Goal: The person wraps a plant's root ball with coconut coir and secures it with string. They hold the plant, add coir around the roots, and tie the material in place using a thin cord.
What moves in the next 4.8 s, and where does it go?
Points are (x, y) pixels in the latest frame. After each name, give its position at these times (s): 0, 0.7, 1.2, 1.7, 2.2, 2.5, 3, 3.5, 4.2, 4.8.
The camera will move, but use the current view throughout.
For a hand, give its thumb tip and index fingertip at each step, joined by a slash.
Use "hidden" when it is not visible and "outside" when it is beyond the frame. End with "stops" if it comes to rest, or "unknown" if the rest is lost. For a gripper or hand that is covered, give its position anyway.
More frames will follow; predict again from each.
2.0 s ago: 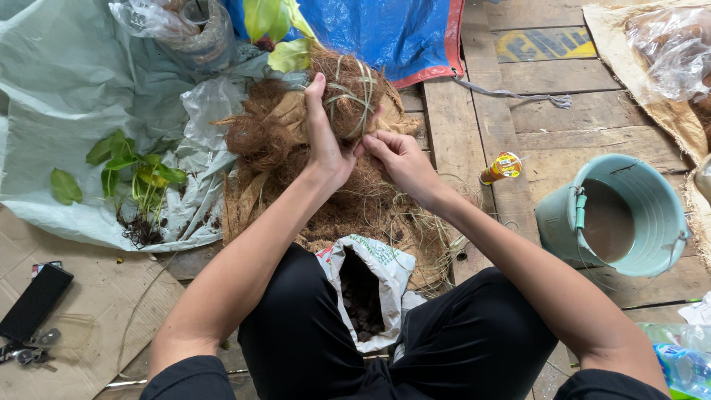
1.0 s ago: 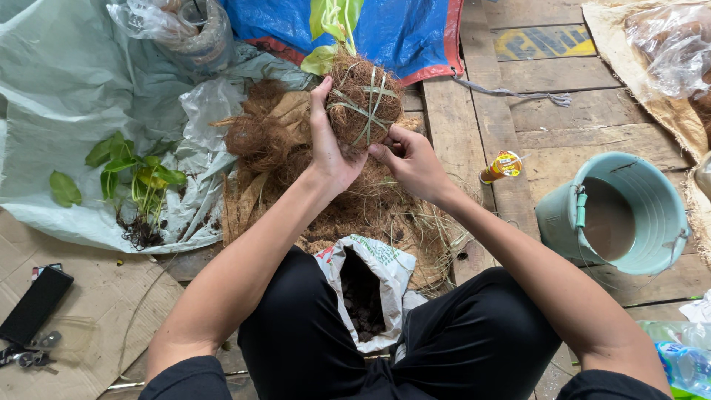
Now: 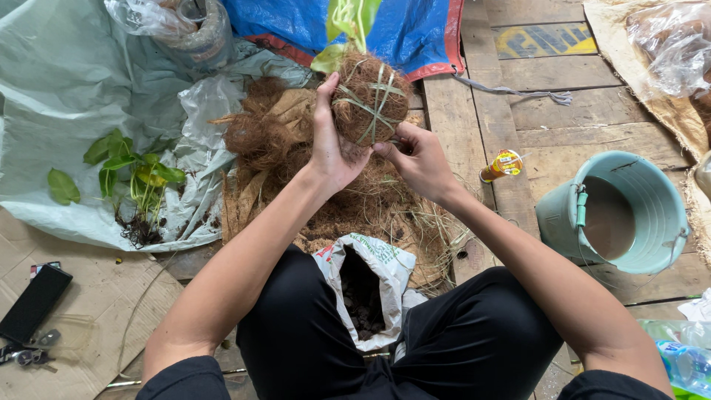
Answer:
leafy plant with coir-wrapped root ball: (369, 97) (375, 111) (394, 113) (383, 125) (395, 132) (391, 133) (383, 131) (395, 148) (393, 142) (410, 129)
thin pale green cord: (378, 113) (382, 126) (393, 130) (371, 141) (390, 149) (389, 144) (382, 139) (403, 153) (404, 153) (417, 154)
left hand: (331, 75)/(372, 78) (359, 102)/(376, 102) (378, 101)/(391, 103) (367, 104)/(381, 106) (374, 115)/(394, 120) (371, 114)/(395, 121) (359, 112)/(397, 120) (376, 136)/(396, 144) (392, 142)/(364, 127) (416, 152)/(376, 111)
right hand: (376, 148)/(379, 147) (388, 159)/(386, 147) (397, 156)/(396, 155) (383, 164)/(378, 164) (408, 172)/(406, 170) (410, 159)/(411, 162) (408, 149)/(408, 145) (429, 136)/(431, 134) (434, 143)/(437, 141) (417, 136)/(420, 152)

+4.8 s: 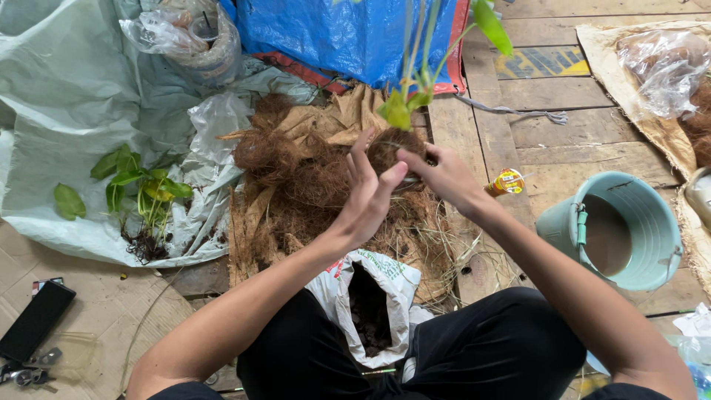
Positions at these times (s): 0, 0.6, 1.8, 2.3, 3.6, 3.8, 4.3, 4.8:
leafy plant with coir-wrapped root ball: (398, 149) (386, 181) (363, 144) (367, 135) (351, 188) (348, 194) (347, 216) (346, 227)
thin pale green cord: (404, 172) (392, 186) (368, 142) (368, 140) (356, 185) (352, 191) (352, 211) (354, 224)
left hand: (403, 172)/(366, 132) (373, 154)/(386, 156) (347, 131)/(337, 125) (365, 167)/(331, 126) (354, 188)/(323, 175) (355, 189)/(329, 174) (361, 225)/(334, 197) (361, 233)/(338, 206)
right hand: (405, 155)/(408, 169) (422, 170)/(427, 179) (384, 173)/(384, 135) (365, 179)/(386, 134) (376, 205)/(368, 191) (371, 215)/(365, 207) (376, 233)/(366, 223) (379, 244)/(373, 236)

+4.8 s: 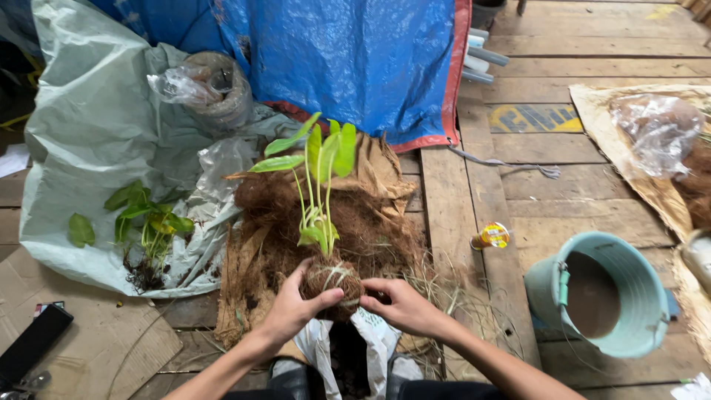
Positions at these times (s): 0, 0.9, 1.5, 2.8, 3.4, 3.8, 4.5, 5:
leafy plant with coir-wrapped root ball: (331, 283) (345, 268) (347, 240) (373, 295) (397, 284) (400, 301) (359, 310) (352, 305)
thin pale green cord: (339, 281) (356, 262) (358, 241) (381, 297) (400, 288) (394, 302) (359, 305) (352, 311)
left hand: (340, 293)/(326, 262) (360, 291)/(337, 251) (374, 259)/(324, 217) (372, 295)/(375, 269) (421, 307)/(388, 253) (369, 305)/(374, 263) (333, 277)/(373, 293) (324, 277)/(356, 285)
right hand: (361, 301)/(358, 292) (382, 291)/(378, 280) (394, 264)/(377, 279) (400, 282)/(423, 311) (436, 278)/(448, 309) (422, 296)/(421, 311) (413, 292)/(399, 287) (395, 275)/(394, 276)

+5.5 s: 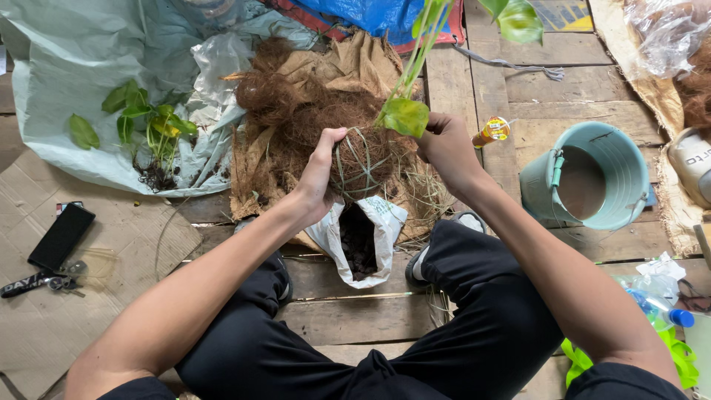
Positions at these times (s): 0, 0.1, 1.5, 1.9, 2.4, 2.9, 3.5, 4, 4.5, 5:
leafy plant with coir-wrapped root ball: (364, 161) (367, 160) (358, 125) (360, 118) (359, 121) (364, 122) (361, 131) (363, 158) (348, 147) (356, 129)
thin pale green cord: (366, 167) (367, 167) (362, 133) (368, 127) (366, 129) (367, 131) (361, 139) (364, 161) (352, 150) (362, 138)
left hand: (340, 132)/(358, 149) (342, 131)/(359, 148) (328, 110)/(335, 102) (326, 101)/(348, 105) (334, 101)/(360, 112) (332, 96)/(369, 119) (325, 104)/(377, 119) (341, 119)/(391, 134) (323, 117)/(363, 126) (330, 113)/(337, 124)
right hand: (403, 123)/(400, 133) (400, 133)/(398, 134) (388, 141)/(376, 132) (383, 156)/(371, 161) (381, 170)/(378, 185) (380, 176)/(372, 179) (393, 155)/(402, 162) (403, 140)/(404, 141) (401, 138)/(404, 136) (388, 147)/(385, 137)

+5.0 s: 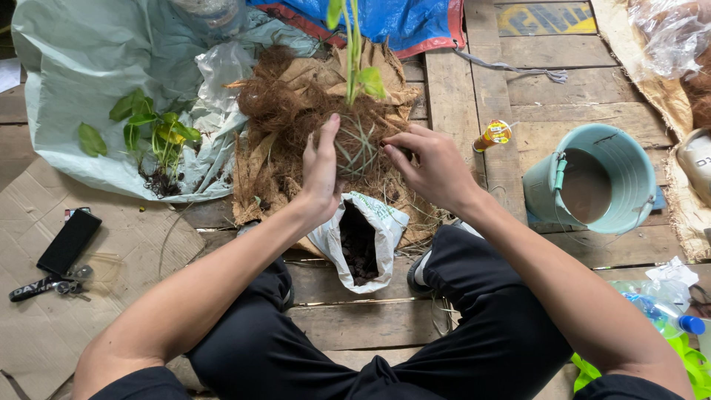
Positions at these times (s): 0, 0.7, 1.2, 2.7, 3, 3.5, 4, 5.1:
leafy plant with coir-wrapped root ball: (358, 136) (394, 134) (366, 148) (360, 151) (358, 152) (355, 154) (362, 151) (369, 135)
thin pale green cord: (363, 144) (387, 135) (365, 153) (368, 148) (366, 149) (359, 154) (373, 153) (376, 139)
left hand: (332, 121)/(340, 131) (351, 126)/(341, 95) (339, 118)/(383, 135) (349, 123)/(371, 137) (348, 130)/(355, 134) (341, 130)/(348, 130) (348, 130)/(352, 127) (352, 113)/(356, 112)
right hand: (388, 152)/(385, 143) (411, 130)/(403, 161) (388, 160)/(394, 155) (387, 139)/(395, 168) (393, 140)/(386, 156) (382, 146)/(382, 174) (402, 138)/(385, 154) (407, 142)/(401, 148)

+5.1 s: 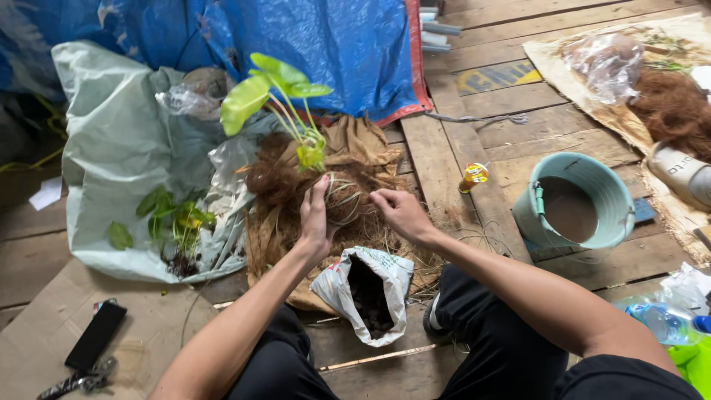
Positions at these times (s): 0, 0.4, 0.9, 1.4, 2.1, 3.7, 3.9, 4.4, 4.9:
leafy plant with coir-wrapped root ball: (341, 196) (337, 194) (329, 182) (282, 174) (269, 185) (258, 197) (266, 196) (313, 201) (315, 194)
thin pale green cord: (348, 198) (345, 194) (337, 184) (314, 181) (306, 165) hidden (305, 215) (318, 200) (324, 195)
left hand: (322, 181)/(328, 178) (324, 179)/(324, 177) (312, 170)/(311, 169) (269, 165)/(271, 166) (255, 180)/(260, 173) (243, 189)/(229, 186) (251, 185)/(256, 181) (285, 182)/(322, 178) (294, 181)/(312, 180)
right hand: (373, 196)/(370, 202) (372, 193)/(367, 191) (362, 191)/(358, 184) (342, 197)/(341, 204) (367, 152)/(373, 156) unknown

